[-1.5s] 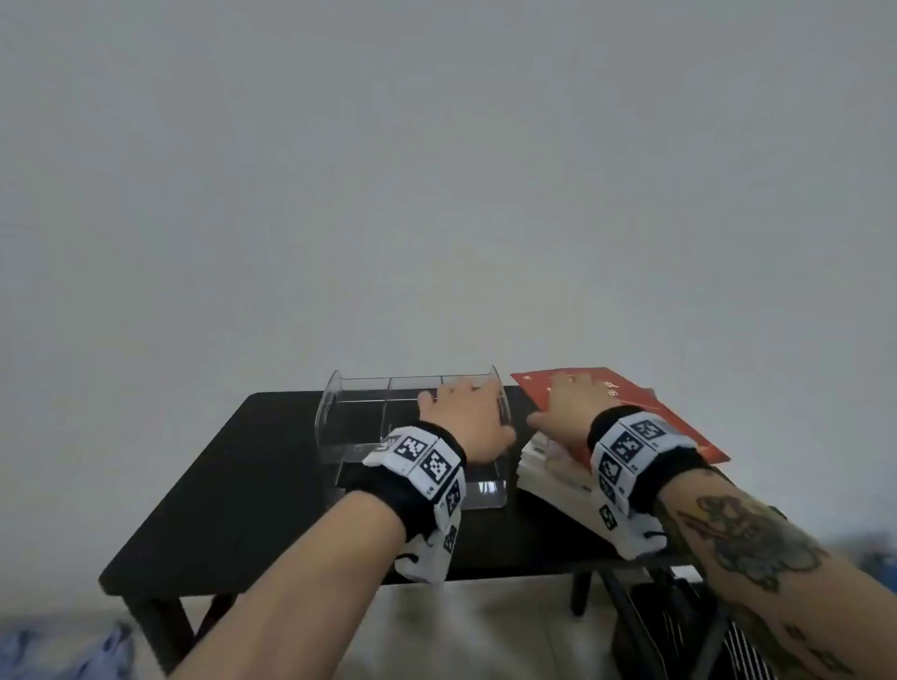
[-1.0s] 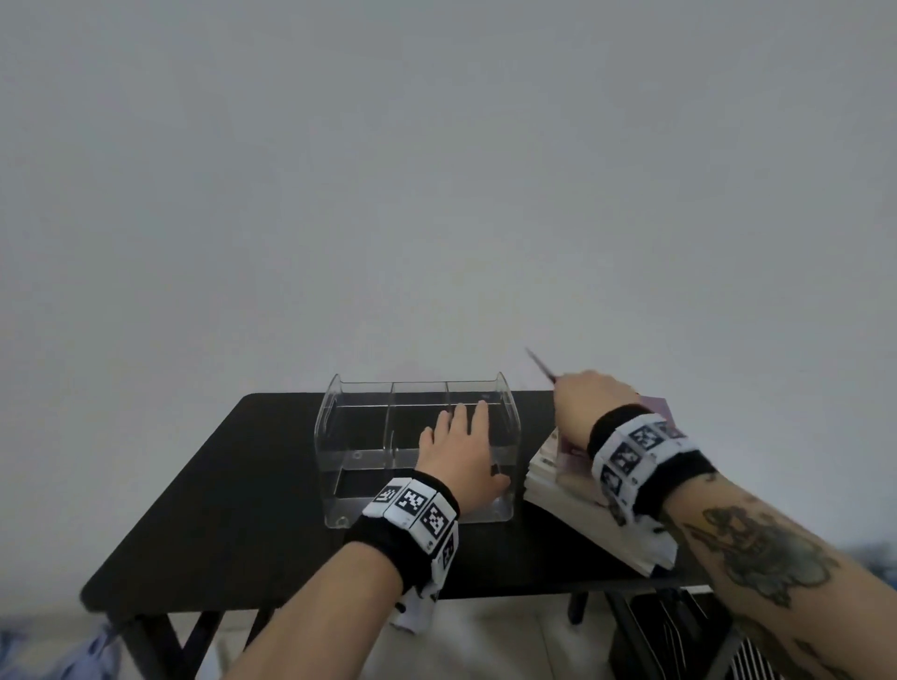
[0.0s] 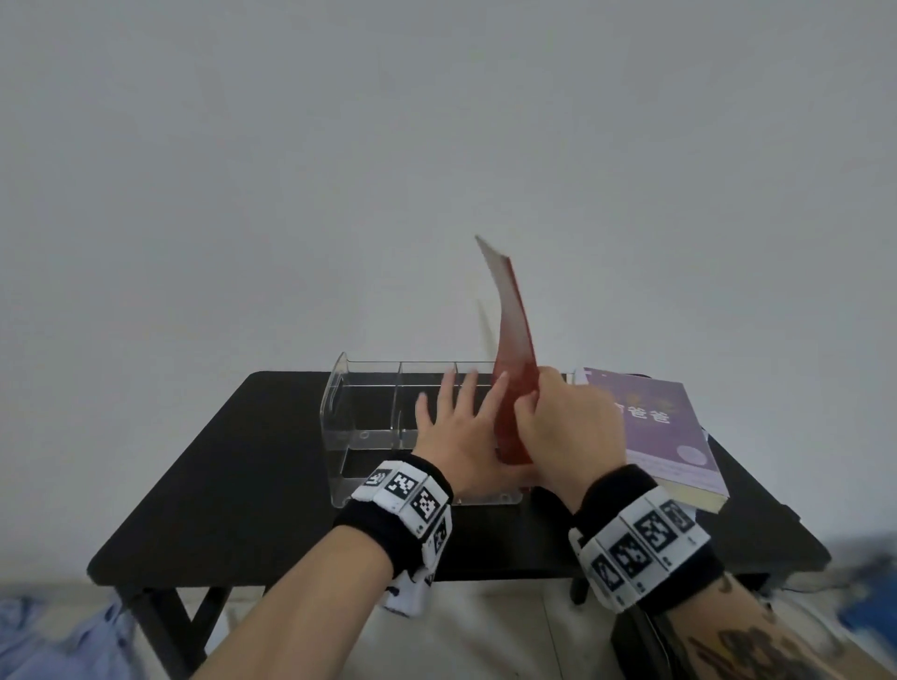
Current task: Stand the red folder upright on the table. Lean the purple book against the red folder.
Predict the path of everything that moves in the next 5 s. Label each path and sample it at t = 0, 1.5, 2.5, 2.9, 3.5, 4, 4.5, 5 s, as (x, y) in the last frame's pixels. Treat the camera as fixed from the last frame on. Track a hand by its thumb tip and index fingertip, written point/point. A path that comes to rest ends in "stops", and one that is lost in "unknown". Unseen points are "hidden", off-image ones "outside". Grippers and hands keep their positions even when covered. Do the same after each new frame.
red folder: (513, 351) (527, 372) (528, 373) (530, 370) (530, 369) (529, 371) (529, 384) (541, 321)
purple book: (655, 432) (659, 421) (605, 404) (651, 435) (604, 406) (701, 175) (592, 153) (488, 307)
left hand: (543, 477)/(506, 372) (547, 506)/(516, 415) (542, 505)/(515, 415) (542, 506)/(516, 415) (537, 508)/(515, 415) (536, 505)/(516, 415) (535, 496)/(517, 415) (516, 478)/(484, 414)
right hand: (530, 383)/(538, 382) (558, 458)/(581, 433) (602, 434)/(588, 397) (581, 457)/(577, 449) (631, 442)/(623, 421) (730, 227)/(753, 180) (566, 218)/(581, 191) (494, 355)/(503, 312)

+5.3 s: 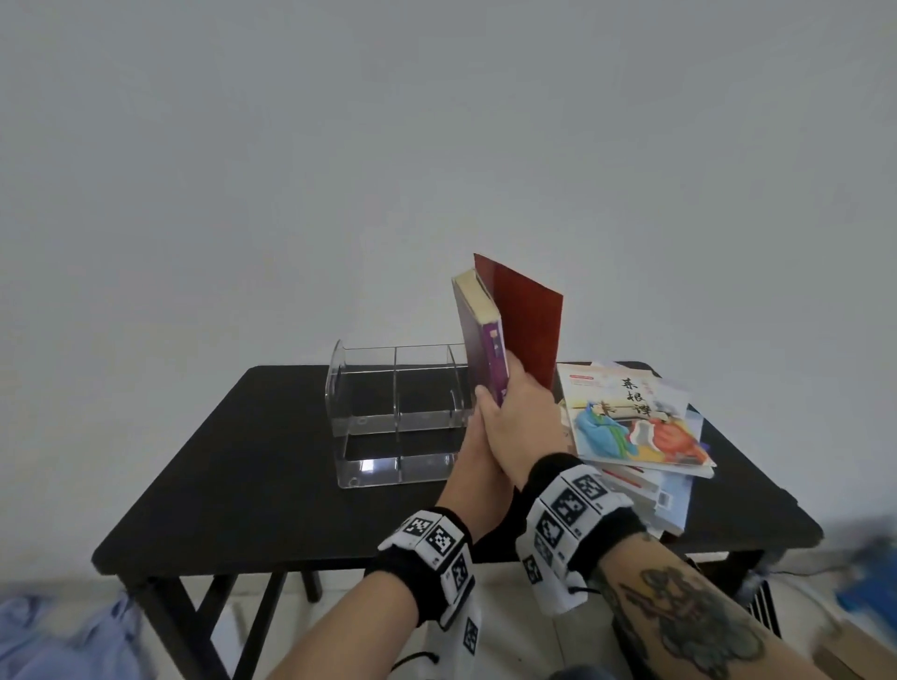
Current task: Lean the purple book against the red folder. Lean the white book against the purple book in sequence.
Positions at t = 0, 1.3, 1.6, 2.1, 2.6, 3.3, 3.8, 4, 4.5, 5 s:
red folder: (531, 329) (554, 344) stops
purple book: (484, 344) (514, 373) (515, 371) (507, 419) (523, 342) (527, 367) stops
white illustrated book with tan band: (634, 418) (584, 346) (674, 161) (581, 184) (476, 313) (493, 353) (490, 365) stops
white illustrated book with lavender band: hidden hidden (636, 403) (636, 403) (636, 403) (636, 403) (636, 403) (636, 403) (630, 407) (693, 228)
left hand: (507, 458)/(497, 404) (506, 460)/(489, 384) (509, 461)/(487, 382) (507, 455)/(491, 397) (514, 449)/(487, 388) (524, 448)/(493, 396) (527, 468)/(484, 375) (521, 477)/(481, 377) (511, 474)/(482, 377) (523, 474)/(501, 391)
right hand: (480, 381)/(496, 344) (587, 375)/(589, 383) (606, 269)/(621, 274) (502, 320)/(517, 366) (476, 384)/(488, 375) (488, 413)/(490, 415) (543, 426)/(559, 435) (562, 416)/(590, 408) (621, 415)/(672, 421) (646, 293)/(669, 278)

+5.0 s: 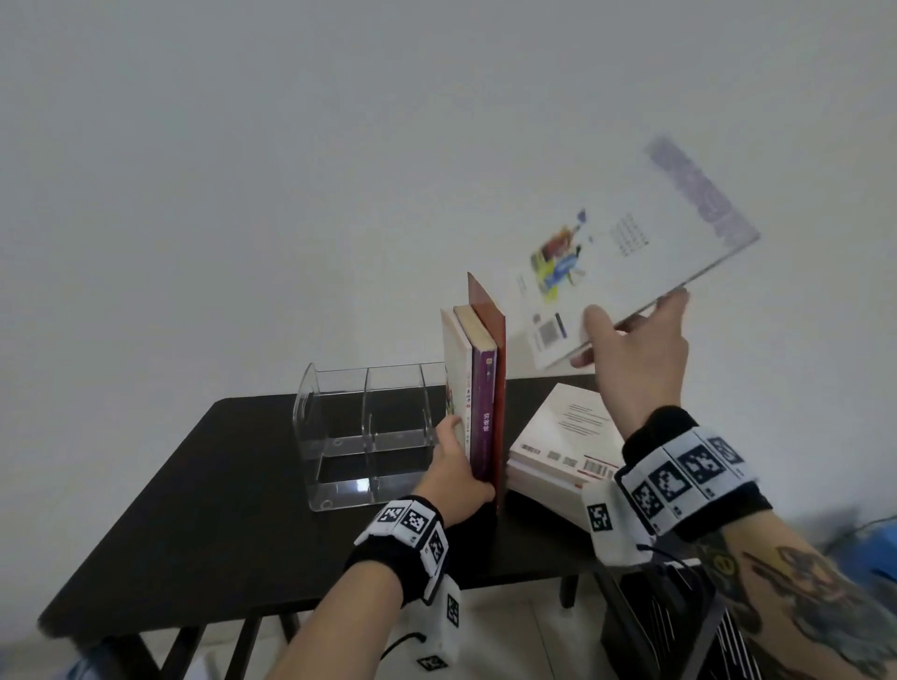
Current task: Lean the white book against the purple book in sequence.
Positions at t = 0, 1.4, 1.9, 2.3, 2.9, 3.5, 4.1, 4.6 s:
white illustrated book with tan band: (458, 381) (465, 353) (469, 398) stops
white illustrated book with lavender band: (628, 255) (448, 370) (455, 385) (459, 385) (455, 386) (457, 374) (459, 360) (462, 398)
white book with black text: (572, 432) (572, 432) (572, 432) (584, 439) (603, 301) (448, 306) (433, 353) (446, 377)
left hand: (498, 494)/(473, 412) (473, 499)/(464, 454) (493, 494)/(455, 404) (494, 496)/(453, 403) (492, 497)/(453, 403) (491, 494)/(448, 420) (471, 477)/(472, 454) (464, 465)/(451, 441)
right hand: (601, 312)/(621, 296) (450, 418)/(456, 381) (565, 417)/(578, 425) (577, 438)/(626, 442) (615, 314)/(638, 306) (452, 377)/(461, 398) (437, 409)/(454, 406) (445, 424)/(469, 447)

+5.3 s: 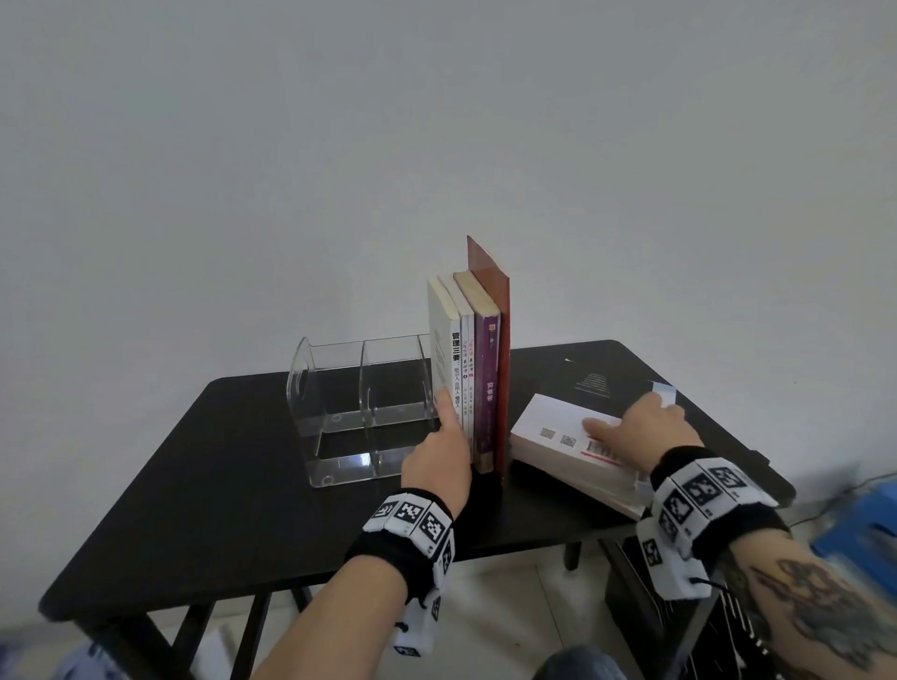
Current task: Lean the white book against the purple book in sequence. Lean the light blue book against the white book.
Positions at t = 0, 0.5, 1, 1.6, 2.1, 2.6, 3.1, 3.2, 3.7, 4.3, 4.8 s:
black and white book: (586, 411) (593, 404) (666, 179) (431, 317) (429, 352) (433, 361) (434, 362) (433, 362) (434, 362) (433, 390) (437, 365)
white illustrated book with green band: hidden hidden (575, 414) (575, 414) (575, 414) (575, 414) (604, 421) (611, 420) (661, 227) (482, 257) (409, 305)
left hand: (448, 452)/(435, 381) (448, 458)/(434, 388) (454, 457)/(434, 389) (467, 465)/(456, 452) (450, 451)/(446, 453) (440, 452)/(439, 454) (439, 449)/(440, 454) (440, 450)/(440, 453) (450, 453)/(443, 454) (450, 449)/(442, 450) (451, 461)/(444, 462)
right hand: (590, 422)/(644, 416) (610, 410)/(629, 424) (594, 253)/(586, 252) (444, 382)/(455, 364) (450, 411)/(458, 414) (534, 402)/(547, 420) (611, 426)/(662, 445) (626, 426)/(673, 439) (661, 271)/(670, 300) (459, 336)/(488, 391) (434, 376)/(450, 394)

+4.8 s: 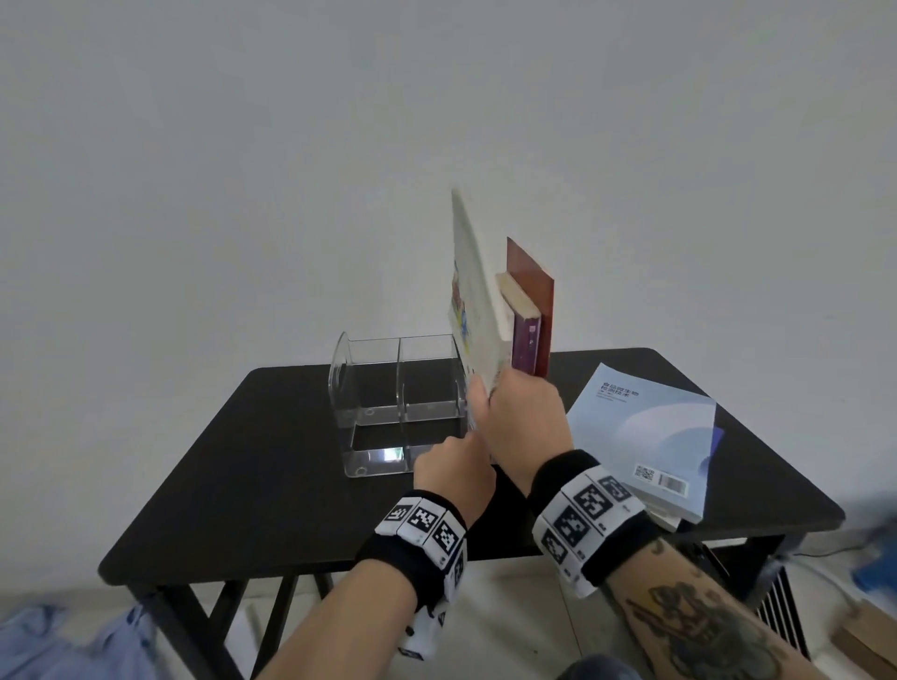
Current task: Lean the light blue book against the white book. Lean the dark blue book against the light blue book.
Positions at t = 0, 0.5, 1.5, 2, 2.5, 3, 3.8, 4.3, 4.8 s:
white illustrated book with green band: (476, 301) (470, 349) (466, 341) (461, 331) (467, 335) (468, 361) (464, 358) (463, 360) (464, 366)
light blue book: (645, 437) (645, 437) (645, 437) (645, 437) (645, 437) (645, 437) (630, 430) (737, 157) (582, 162)
left hand: (482, 460)/(475, 460) (469, 432)/(461, 415) (471, 439)/(471, 429) (473, 444)/(474, 454) (489, 448)/(478, 451) (489, 436)/(481, 430) (491, 448)/(467, 418) (490, 478)/(455, 397) (489, 483)/(456, 394)
right hand: (471, 374)/(487, 393) (455, 409)/(480, 433) (471, 397)/(477, 390) (459, 378)/(471, 299) (467, 381)/(483, 302) (609, 413)/(621, 412) (677, 424)/(680, 431) (686, 246)/(737, 226) (514, 281)/(515, 285)

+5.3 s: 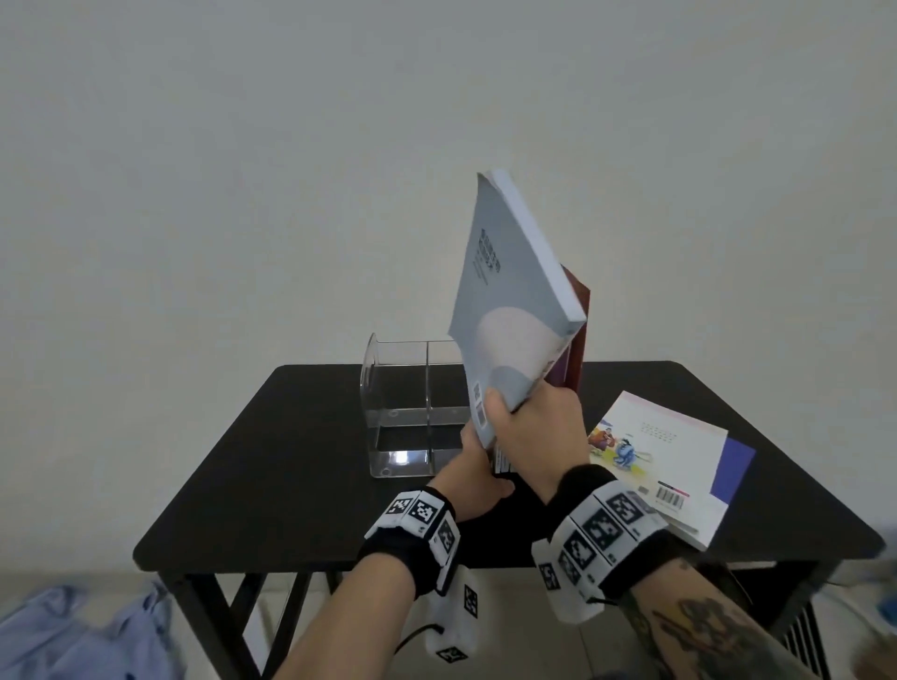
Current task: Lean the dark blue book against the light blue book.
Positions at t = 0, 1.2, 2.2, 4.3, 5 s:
light blue book: (507, 301) (484, 362) (483, 362) (492, 350) (493, 366)
white illustrated book with pink band: (659, 451) (659, 451) (653, 454) (475, 365) (476, 371)
left hand: (516, 482)/(476, 417) (503, 469)/(475, 404) (502, 476)/(475, 399) (491, 467)/(473, 409) (498, 480)/(469, 395)
right hand: (491, 384)/(512, 418) (509, 441)/(518, 452) (680, 484)/(717, 482) (459, 416)/(488, 441) (552, 428)/(562, 443)

